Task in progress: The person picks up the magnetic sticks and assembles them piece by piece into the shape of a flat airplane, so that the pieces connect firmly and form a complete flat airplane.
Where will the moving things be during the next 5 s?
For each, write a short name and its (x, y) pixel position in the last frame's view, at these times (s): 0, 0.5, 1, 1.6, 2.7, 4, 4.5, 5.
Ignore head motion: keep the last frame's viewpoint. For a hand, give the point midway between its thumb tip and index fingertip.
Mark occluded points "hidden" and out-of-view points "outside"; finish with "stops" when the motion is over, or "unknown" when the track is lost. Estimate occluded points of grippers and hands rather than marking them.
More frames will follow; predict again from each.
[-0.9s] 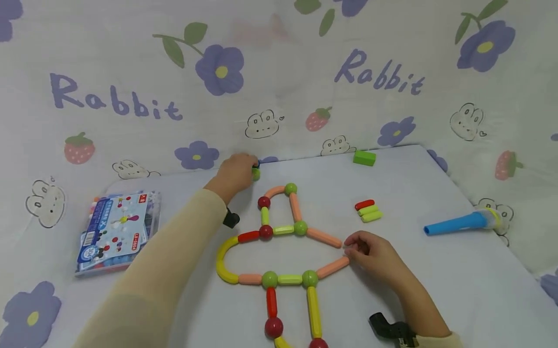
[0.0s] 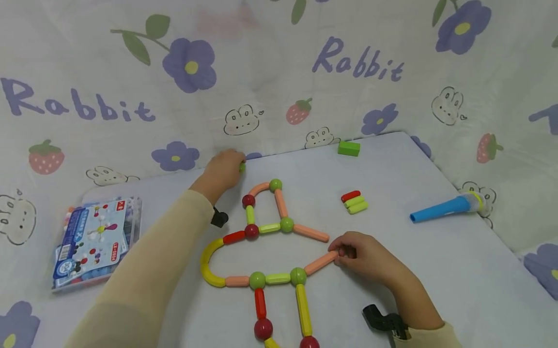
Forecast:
long pink magnetic stick: (321, 263) (321, 263) (321, 262) (320, 259) (320, 259) (320, 255) (317, 258) (307, 257)
green magnetic ball: (242, 166) (314, 200) (341, 233) (339, 241) (337, 237) (336, 239) (335, 238) (325, 238)
left hand: (253, 169) (319, 200) (341, 228) (339, 236) (316, 229) (320, 254) (294, 266) (244, 276)
right hand: (333, 248) (333, 256) (318, 265) (318, 265) (336, 232) (338, 233) (336, 234) (323, 234)

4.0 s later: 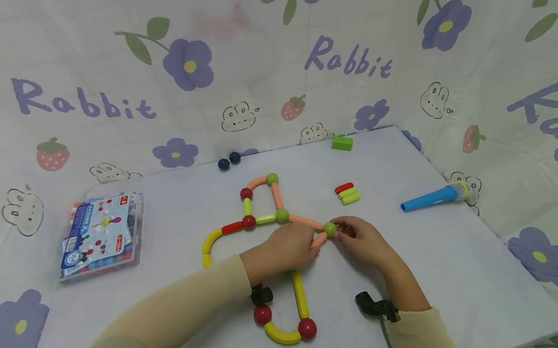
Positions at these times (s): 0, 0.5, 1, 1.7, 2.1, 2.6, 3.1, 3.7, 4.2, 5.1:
long pink magnetic stick: (315, 245) (312, 247) (302, 246) (261, 248) (264, 244) stops
green magnetic ball: (330, 229) (330, 229) (320, 229) (283, 228) stops
magnetic stick airplane frame: (266, 244) (266, 244) (256, 246) (220, 249) stops
short lime magnetic stick: (351, 198) (351, 198) (351, 198) (351, 198) (351, 200) (350, 201) (350, 215) (299, 239) stops
left hand: (315, 244) (290, 255) (242, 266) (207, 270) (220, 255) (280, 223) (283, 227) stops
right hand: (332, 224) (330, 225) (318, 225) (284, 226) (316, 204) (344, 199) (342, 213) (300, 235) (297, 235) (345, 193)

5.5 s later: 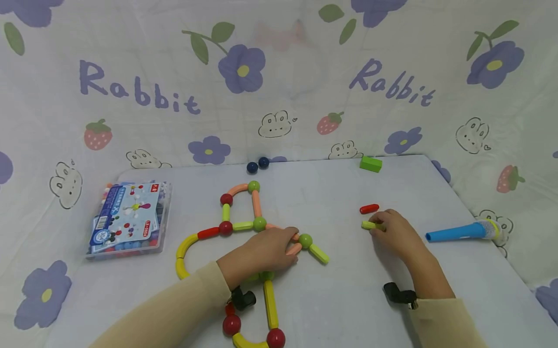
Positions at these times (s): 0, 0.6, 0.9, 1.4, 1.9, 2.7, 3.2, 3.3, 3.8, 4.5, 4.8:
short lime magnetic stick: (371, 226) (317, 229) stops
dark blue magnetic ball: (252, 167) (252, 167) (252, 167) (252, 167) (252, 167) (280, 170) (297, 172) (317, 185) (325, 216) stops
left hand: (301, 240) (301, 240) (301, 240) (301, 240) (279, 191) (260, 172) (301, 177) (318, 187) (324, 215) (296, 170) (275, 166)
right hand: (364, 222) (320, 225) (316, 224) (319, 220) (334, 233) (331, 261) (331, 259) (331, 259) (332, 259) (334, 260) (339, 260)

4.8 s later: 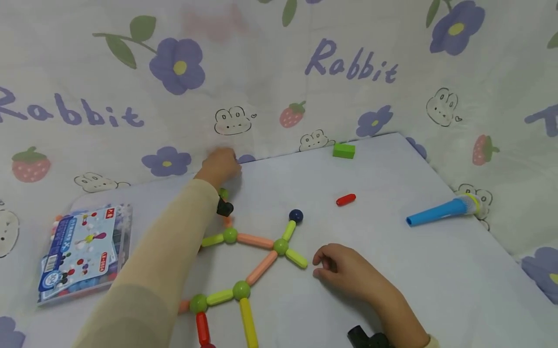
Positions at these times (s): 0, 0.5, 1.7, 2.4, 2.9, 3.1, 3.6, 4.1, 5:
dark blue magnetic ball: hidden hidden (239, 175) (269, 200) (267, 205) (267, 205) (265, 202) (314, 223) (314, 267)
left hand: (245, 167) (242, 173) (250, 179) (278, 200) (270, 256) (269, 265) stops
right hand: (316, 261) (320, 260) (308, 259) (307, 258) (308, 236) (288, 205) (268, 202) (306, 221) (308, 261)

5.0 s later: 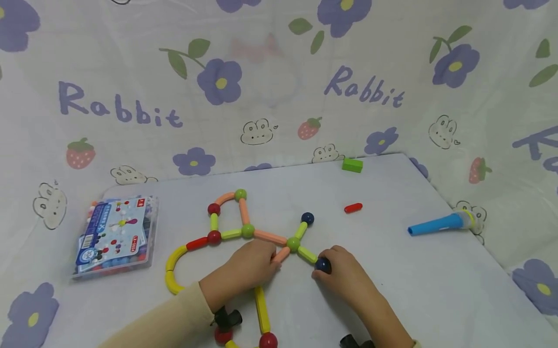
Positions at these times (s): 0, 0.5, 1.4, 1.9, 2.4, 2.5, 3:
short red magnetic stick: (353, 208) (353, 208) (353, 208) (355, 223) (331, 233) (326, 233) hidden
left hand: (283, 258) (284, 258) (310, 214) (316, 222) (312, 224) (312, 224) unknown
right hand: (317, 260) (319, 252) (352, 202) (352, 222) (331, 235) (327, 234) unknown

